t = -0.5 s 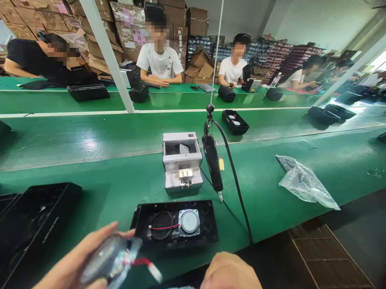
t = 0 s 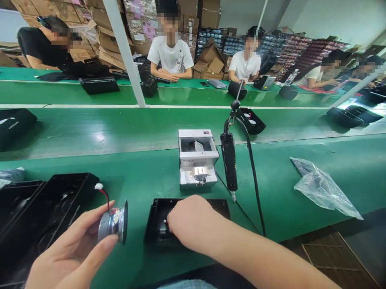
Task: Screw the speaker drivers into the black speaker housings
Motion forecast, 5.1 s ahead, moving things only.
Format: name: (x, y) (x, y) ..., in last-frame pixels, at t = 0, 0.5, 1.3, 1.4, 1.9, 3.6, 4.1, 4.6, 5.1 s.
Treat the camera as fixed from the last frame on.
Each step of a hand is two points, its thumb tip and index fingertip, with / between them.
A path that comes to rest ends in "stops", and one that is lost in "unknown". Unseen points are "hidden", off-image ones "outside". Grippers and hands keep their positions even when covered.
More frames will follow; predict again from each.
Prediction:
black speaker housing: (187, 222) (187, 222) (187, 222) (187, 222) (187, 222) hidden (167, 219) stops
round speaker driver with red wire: hidden hidden (200, 222) (199, 222) (199, 222) hidden (190, 213) stops
round speaker driver with red wire: hidden (140, 224) (177, 219) (177, 219) (176, 219) hidden hidden hidden hidden
black electric screwdriver: (229, 162) (229, 162) (229, 162) (229, 162) (229, 162) (277, 140) (220, 140) (223, 139) (266, 171)
right hand: (173, 230)/(181, 231) (190, 223)/(196, 229) (204, 235)/(200, 221) (205, 235)/(200, 221) (204, 235)/(198, 219) (308, 135)/(258, 133) (229, 149)/(205, 139) (237, 137)/(210, 126) (307, 184)/(237, 148)

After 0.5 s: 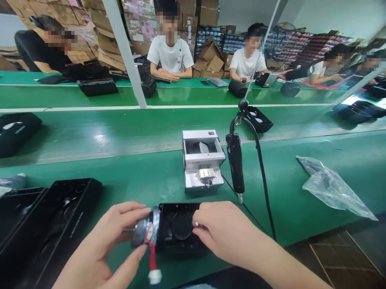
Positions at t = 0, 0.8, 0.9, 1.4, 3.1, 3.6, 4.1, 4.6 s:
black speaker housing: (190, 228) (190, 228) (190, 228) (190, 228) hidden (173, 224) stops
round speaker driver with red wire: hidden (206, 225) (205, 225) (205, 225) hidden (196, 217) stops
round speaker driver with red wire: (147, 230) (183, 223) (183, 223) (182, 222) hidden hidden hidden hidden
black electric screwdriver: (235, 164) (235, 164) (235, 164) (235, 164) (293, 141) (231, 142) (233, 141) (289, 177)
left hand: (141, 238)/(146, 212) (171, 226)/(181, 227) (170, 229)/(180, 227) (172, 230)/(180, 219) unknown
right hand: (197, 227)/(204, 234) (212, 240)/(208, 225) (212, 240)/(207, 225) (212, 240)/(205, 223) (333, 135)/(269, 133) (244, 154)/(213, 141) (251, 139)/(218, 126) (344, 195)/(251, 151)

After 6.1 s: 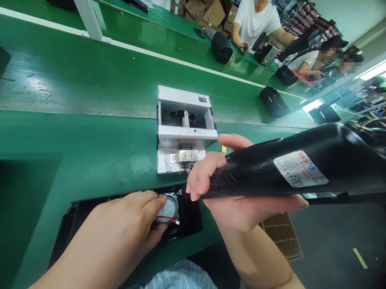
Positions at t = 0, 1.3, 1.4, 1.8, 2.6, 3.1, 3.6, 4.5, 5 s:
black electric screwdriver: (280, 169) (240, 231) (232, 219) (227, 218) hidden hidden hidden hidden hidden
left hand: (157, 216)/(163, 203) (154, 214)/(160, 216) (154, 217)/(162, 214) (155, 216)/(162, 210) (157, 218)/(169, 200) (154, 217)/(168, 200) (156, 217)/(166, 205) (163, 218)/(165, 207) (160, 222)/(163, 213)

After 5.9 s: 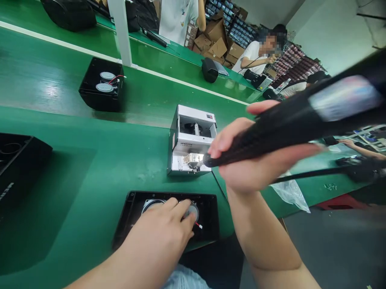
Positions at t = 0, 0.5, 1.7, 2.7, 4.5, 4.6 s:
black electric screwdriver: (293, 122) (269, 143) (287, 152) (283, 141) (270, 159) (273, 138)
left hand: (185, 226)/(192, 218) (181, 243)/(187, 231) (171, 208)/(176, 212) (180, 141)/(184, 130) (170, 208)/(170, 219) (172, 208)/(173, 218)
right hand: (357, 118)/(258, 112) (345, 126)/(251, 107) unknown

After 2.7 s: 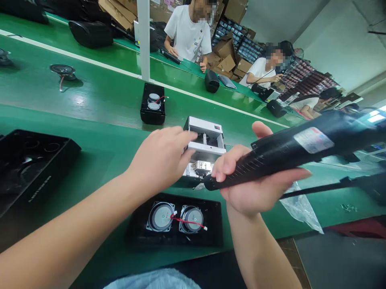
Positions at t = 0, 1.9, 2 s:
black electric screwdriver: (280, 153) (268, 168) (271, 150)
left hand: (190, 149)/(194, 138) (177, 211)/(176, 221) (178, 211)/(179, 221)
right hand: (329, 168)/(254, 124) (353, 150)/(271, 125) (337, 131)/(259, 122)

